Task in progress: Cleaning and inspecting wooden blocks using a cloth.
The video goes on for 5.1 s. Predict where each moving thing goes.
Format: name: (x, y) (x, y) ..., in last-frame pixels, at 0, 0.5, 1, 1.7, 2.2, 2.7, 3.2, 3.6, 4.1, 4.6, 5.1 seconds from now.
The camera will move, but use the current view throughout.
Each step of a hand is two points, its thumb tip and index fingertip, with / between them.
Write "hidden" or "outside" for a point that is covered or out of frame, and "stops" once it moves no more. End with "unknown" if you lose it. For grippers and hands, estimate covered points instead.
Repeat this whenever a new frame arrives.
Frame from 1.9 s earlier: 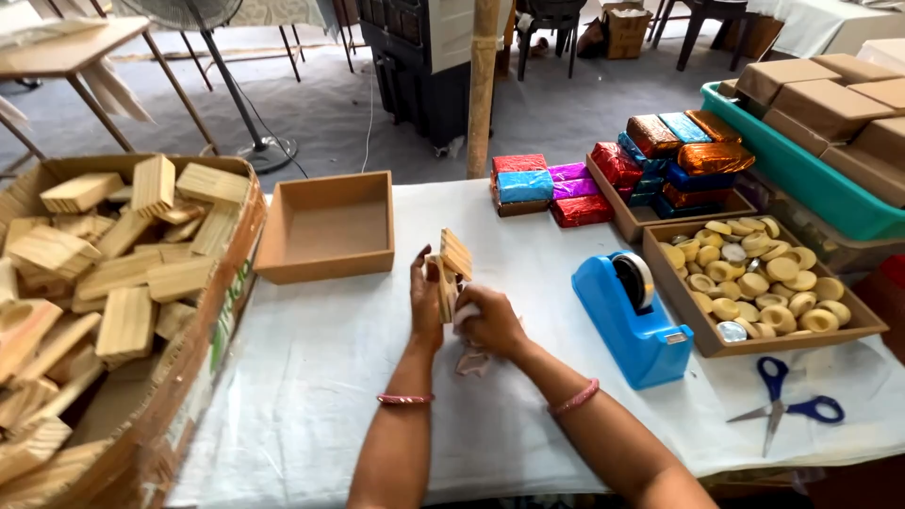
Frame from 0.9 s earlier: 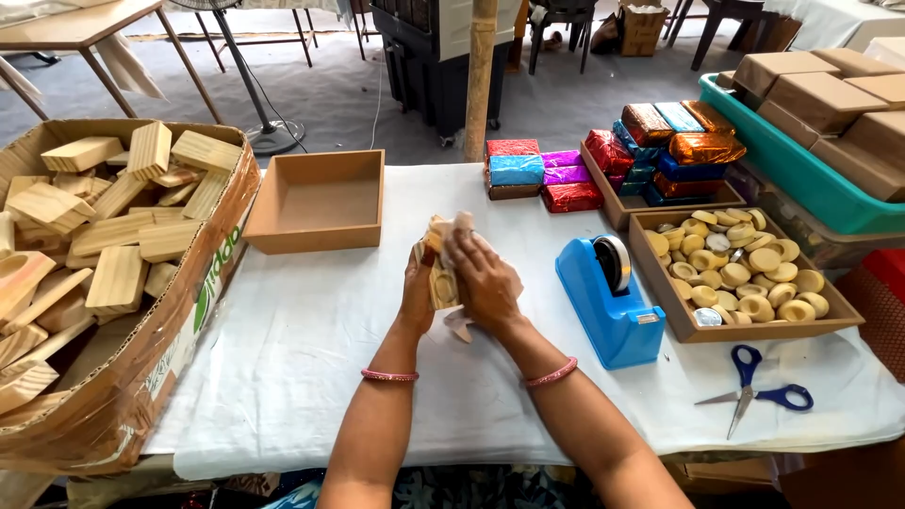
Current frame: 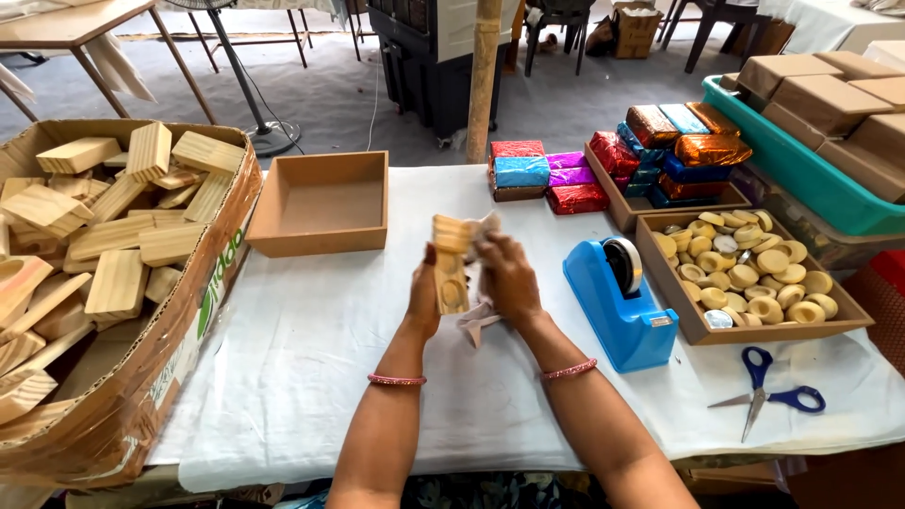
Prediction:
wooden block box with swivel lid: (451, 266) (447, 261) (444, 261) (429, 264) (453, 270) (453, 275) (453, 272) (441, 252) (435, 250) (452, 274) (453, 274)
pale pink cloth: (482, 290) (488, 276) (460, 288) (454, 320) (485, 276) (473, 271) (479, 289) (463, 284) (466, 294) (478, 288) (490, 290)
left hand: (421, 245)/(450, 243) (418, 245)/(448, 244) (422, 242)/(442, 242) (427, 243)/(420, 229) (439, 246)/(456, 238) (443, 249)/(460, 241) (440, 251)/(457, 239) (394, 241)/(430, 231) (398, 245)/(415, 224) (425, 249)/(448, 233) (426, 246)/(450, 234)
right hand: (484, 268)/(472, 241) (452, 289)/(440, 271) (462, 288)/(456, 278) (448, 300)/(443, 291) (468, 257)/(485, 217) (452, 277)/(465, 225) (471, 251)/(492, 212) (441, 285)/(438, 276) (434, 303)/(419, 266) (457, 272)/(465, 231) (473, 253)/(492, 213)

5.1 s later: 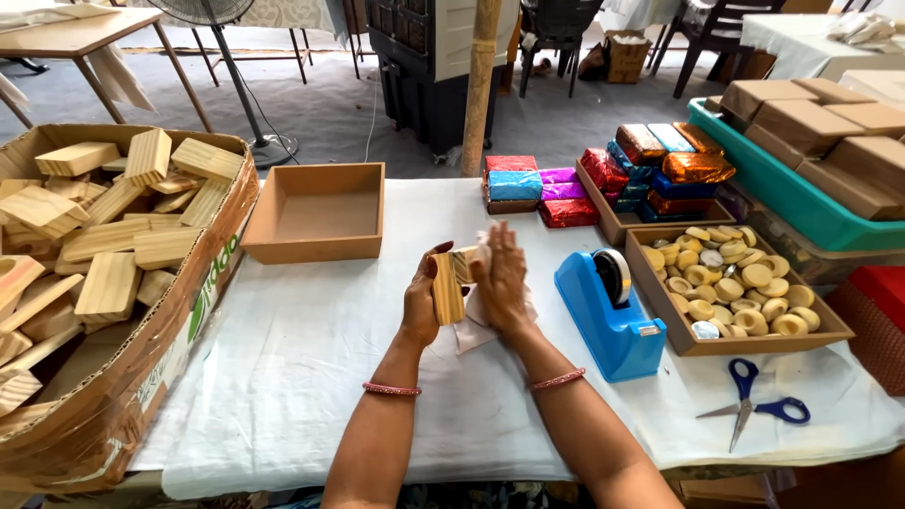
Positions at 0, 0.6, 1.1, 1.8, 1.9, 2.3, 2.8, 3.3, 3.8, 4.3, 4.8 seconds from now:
wooden block box with swivel lid: (452, 283) (468, 285) (455, 282) (458, 287) (457, 272) (453, 268) (426, 268) (473, 277) (475, 287) (473, 296) (432, 277)
pale pink cloth: (488, 300) (490, 315) (491, 309) (483, 301) (482, 297) (475, 285) (466, 293) (489, 287) (501, 269) (502, 296) (513, 270)
left hand: (426, 255)/(450, 245) (481, 302)/(465, 248) (474, 287)/(455, 249) (463, 273)/(474, 263) (444, 260)/(453, 241) (416, 260)/(441, 248) (391, 259)/(411, 243) (473, 277)/(469, 251) (474, 278)/(489, 274) (479, 280)/(488, 283) (409, 256)/(451, 257)
right hand: (472, 263)/(491, 224) (490, 263)/(479, 251) (473, 266)/(457, 252) (508, 248)/(493, 247) (509, 248)/(501, 248) (448, 291)/(437, 266) (424, 311)/(418, 286) (512, 248)/(490, 240) (505, 248)/(520, 221) (518, 239)/(500, 235) (446, 301)/(435, 286)

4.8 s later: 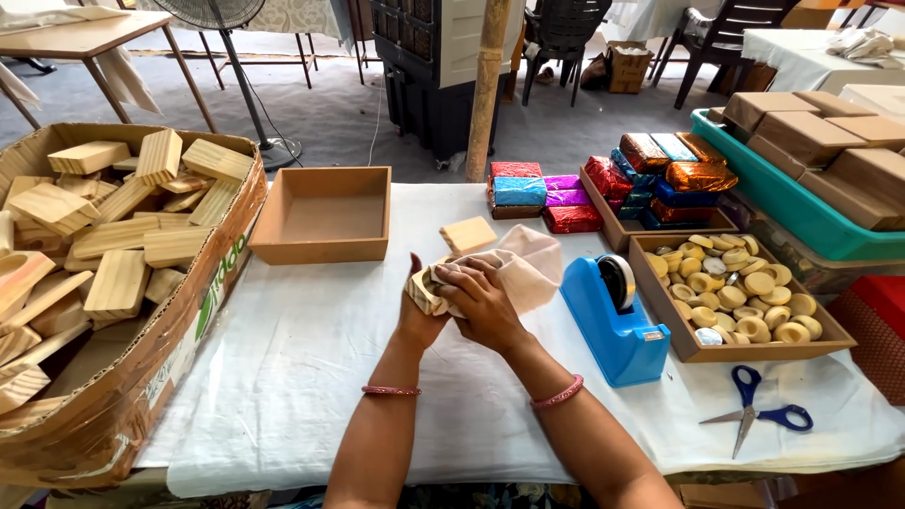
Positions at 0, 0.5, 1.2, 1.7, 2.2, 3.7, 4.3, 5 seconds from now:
wooden block box with swivel lid: (436, 279) (436, 267) (451, 283) (431, 289) (447, 298) (442, 260) (427, 277) (432, 276)
pale pink cloth: (516, 271) (495, 282) (499, 286) (477, 290) (493, 292) (468, 314) (479, 307) (467, 298)
left hand: (413, 257)/(455, 258) (422, 260)/(429, 241) (448, 264)/(449, 250) (381, 257)/(420, 245) (452, 282)/(436, 256) (464, 274)/(437, 241) (435, 263)/(419, 254) (419, 258)/(420, 245)
right hand: (449, 302)/(439, 287) (457, 308)/(440, 295) (457, 274)/(456, 267) (438, 320)/(431, 299) (473, 274)/(470, 264) (457, 281)/(446, 277) (450, 311)/(439, 305) (453, 286)/(452, 280)

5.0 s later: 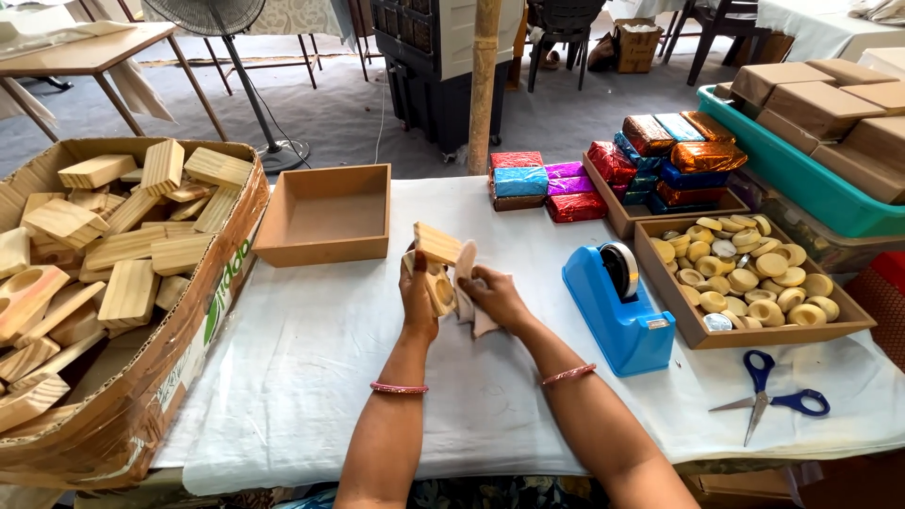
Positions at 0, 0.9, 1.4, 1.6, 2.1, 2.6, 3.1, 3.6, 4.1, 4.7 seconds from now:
wooden block box with swivel lid: (437, 273) (468, 281) (471, 283) (467, 280) (466, 286) (413, 267) (429, 272) (466, 289) (454, 284) (464, 308)
pale pink cloth: (474, 294) (489, 298) (494, 310) (491, 305) (489, 303) (466, 316) (466, 287) (489, 293) (482, 287) (506, 272)
left hand: (423, 255)/(424, 242) (464, 271)/(470, 263) (476, 281)/(466, 277) (471, 277)/(464, 274) (472, 279)/(467, 288) (396, 253)/(418, 259) (411, 253)/(441, 255) (491, 290)/(456, 295) (479, 296)/(446, 263) (472, 290)/(492, 275)
right hand: (459, 282)/(458, 276) (489, 267)/(482, 260) (485, 270)/(478, 272) (480, 261)/(469, 264) (484, 264)/(479, 269) (452, 315)/(445, 299) (432, 334)/(423, 289) (488, 258)/(486, 268) (486, 272)/(489, 269) (516, 249)/(521, 231)

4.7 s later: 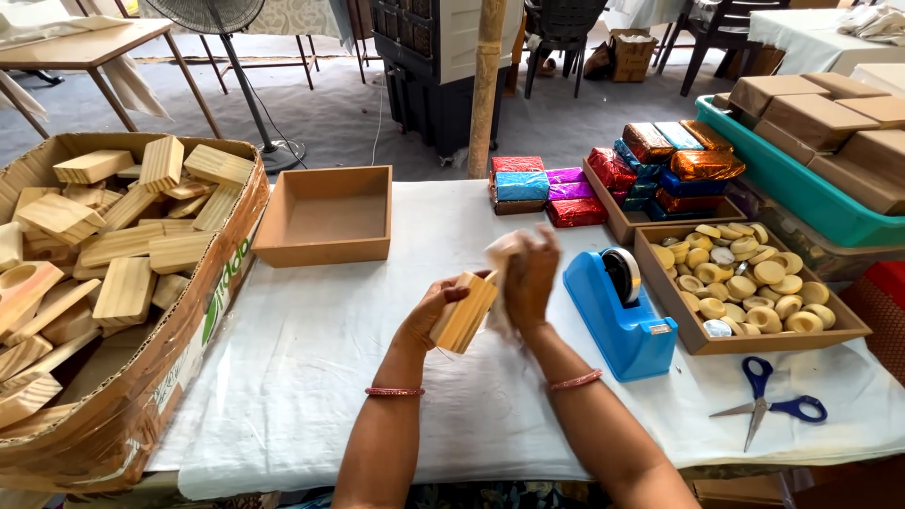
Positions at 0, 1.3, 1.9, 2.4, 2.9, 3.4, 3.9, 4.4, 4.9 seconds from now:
wooden block box with swivel lid: (464, 311) (452, 299) (462, 304) (439, 288) (454, 289) (462, 296) (424, 272) (450, 286) (443, 283)
pale pink cloth: (506, 276) (451, 288) (451, 287) (432, 297) (465, 277) (514, 258) (460, 285) (464, 292) (458, 294)
left hand: (472, 293)/(492, 278) (428, 276)/(459, 266) (423, 265)/(445, 270) (379, 261)/(430, 253) (431, 257)/(456, 255) (460, 276)/(470, 263) (400, 260)/(416, 245) (440, 263)/(453, 256) (434, 263)/(443, 249)
right hand: (517, 253)/(522, 235) (435, 305)/(440, 259) (442, 293)/(449, 268) (425, 316)/(423, 274) (477, 268)/(473, 251) (516, 252)/(516, 239) (470, 287)/(468, 276) (470, 280)/(469, 265) (466, 282)/(462, 271)

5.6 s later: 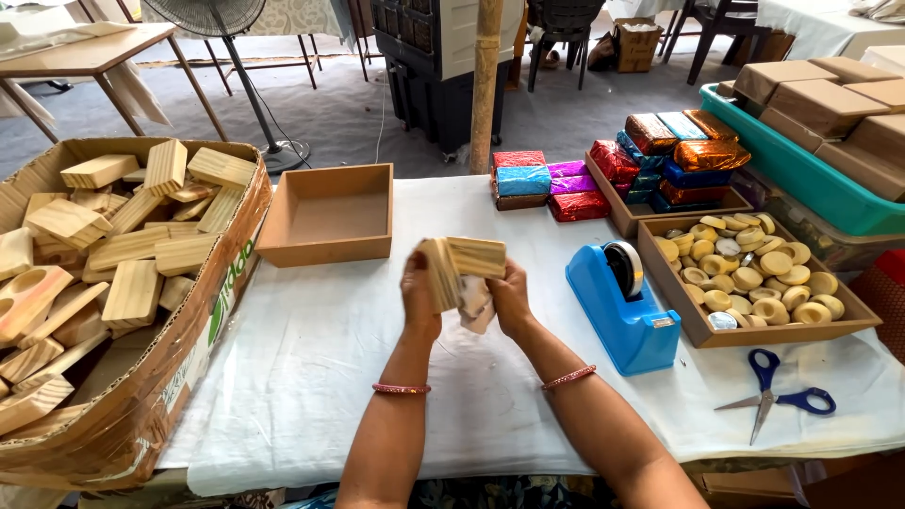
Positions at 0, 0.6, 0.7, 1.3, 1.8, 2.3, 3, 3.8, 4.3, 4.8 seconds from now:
wooden block box with swivel lid: (452, 267) (440, 273) (441, 277) (441, 275) (446, 271) (473, 267) (463, 276) (462, 279) (460, 285) (453, 272)
pale pink cloth: (477, 301) (464, 289) (455, 303) (422, 303) (448, 299) (486, 289) (478, 304) (486, 290) (481, 292) (476, 300)
left hand: (415, 256)/(419, 241) (445, 263)/(460, 252) (436, 261)/(446, 244) (431, 260)/(445, 246) (434, 262)/(439, 250) (455, 261)/(476, 261) (452, 260)/(457, 245) (454, 264)/(462, 257) (463, 270)/(462, 261) (452, 263)/(443, 247)
right hand: (478, 271)/(469, 268) (475, 275)/(467, 256) (468, 286)/(455, 264) (433, 315)/(424, 302) (462, 285)/(450, 260) (493, 271)/(490, 253) (472, 285)/(468, 271) (496, 275)/(487, 258) (487, 282)/(476, 262) (475, 289)/(470, 279)

